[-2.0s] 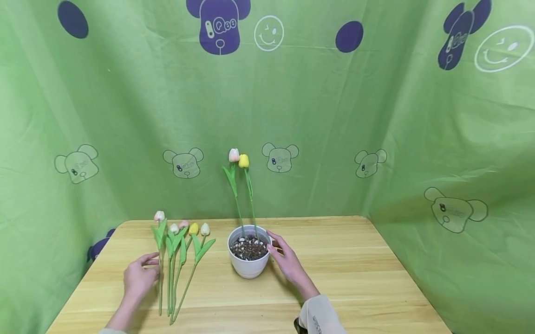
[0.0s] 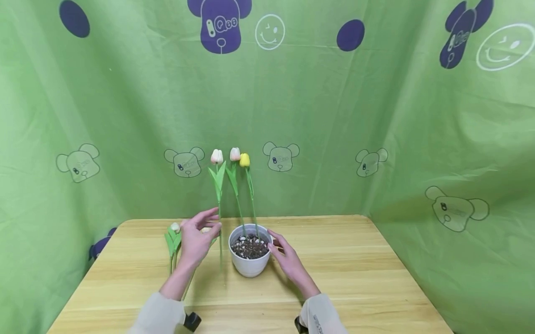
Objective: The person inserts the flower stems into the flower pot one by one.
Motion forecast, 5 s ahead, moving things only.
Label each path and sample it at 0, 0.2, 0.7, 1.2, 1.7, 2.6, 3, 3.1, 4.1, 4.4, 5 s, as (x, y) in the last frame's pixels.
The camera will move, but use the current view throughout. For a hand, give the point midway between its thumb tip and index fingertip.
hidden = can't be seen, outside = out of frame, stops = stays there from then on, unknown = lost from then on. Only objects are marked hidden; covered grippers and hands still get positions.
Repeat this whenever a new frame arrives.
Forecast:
pale pink tulip: (219, 201) (228, 194) (250, 182) (254, 184) (259, 191) (262, 192) (262, 192) (263, 193) (261, 195) (259, 195) (264, 194)
left hand: (234, 216) (243, 210) (264, 199) (269, 199) (275, 205) (276, 212) (276, 213) (276, 213) (275, 215) (274, 213) (272, 210)

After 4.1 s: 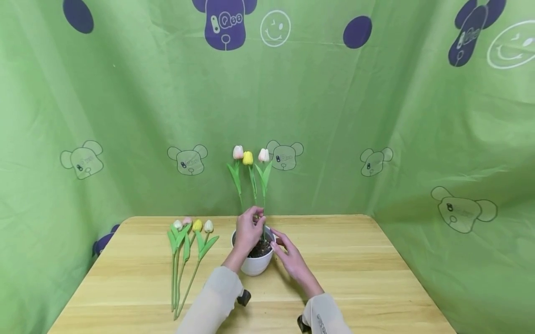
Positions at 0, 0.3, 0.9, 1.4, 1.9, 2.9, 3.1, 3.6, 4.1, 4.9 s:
white tulip: (174, 256) (174, 256) (174, 256) (174, 256) (174, 256) (174, 256) (174, 256) (173, 255) (166, 253) (158, 238)
left hand: (278, 214) (277, 212) (276, 209) (275, 208) (247, 210) (184, 257) (185, 261) (187, 263) (179, 261) (172, 250)

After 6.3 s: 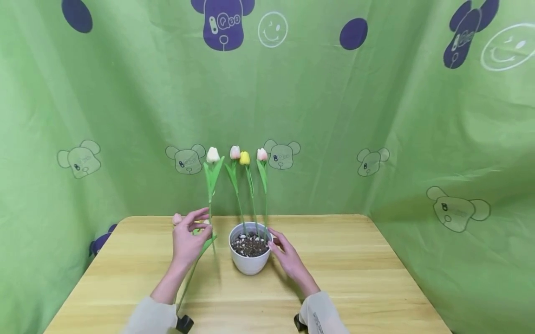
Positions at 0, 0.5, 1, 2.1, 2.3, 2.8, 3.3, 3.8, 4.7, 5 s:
white tulip: (211, 199) (224, 187) (239, 188) (249, 196) (250, 198) stops
left hand: (224, 217) (239, 203) (254, 202) (261, 210) (262, 212) (261, 215) stops

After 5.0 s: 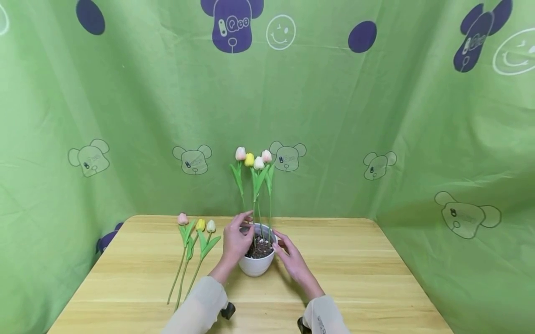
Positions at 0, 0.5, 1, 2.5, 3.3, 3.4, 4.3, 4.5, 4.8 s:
pink tulip: (185, 249) (185, 249) (185, 249) (181, 250) (175, 242) (178, 238) (208, 208) (215, 201) (225, 192)
left hand: (267, 218) (251, 218) (207, 244) (189, 269) (188, 259) (191, 256) (221, 234) (229, 227) (240, 218)

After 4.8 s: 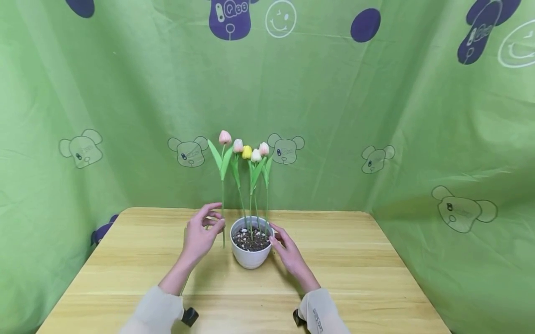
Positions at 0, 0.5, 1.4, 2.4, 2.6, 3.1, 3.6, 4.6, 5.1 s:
pink tulip: (222, 186) (232, 182) (237, 190) (233, 194) (232, 193) (232, 192) (236, 195) stops
left hand: (238, 212) (249, 207) (250, 213) stops

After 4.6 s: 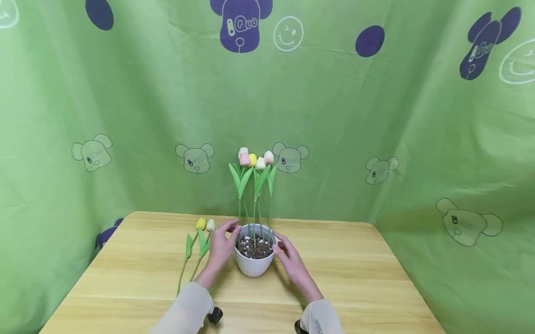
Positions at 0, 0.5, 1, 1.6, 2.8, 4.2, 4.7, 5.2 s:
pink tulip: (240, 201) (241, 201) (253, 197) stops
yellow tulip: (186, 259) (186, 259) (186, 259) (186, 259) (188, 258) (184, 250) (186, 241) (194, 234)
left hand: (253, 222) (251, 222) (229, 226) (197, 252) (200, 262) (195, 259) (198, 250) (207, 244)

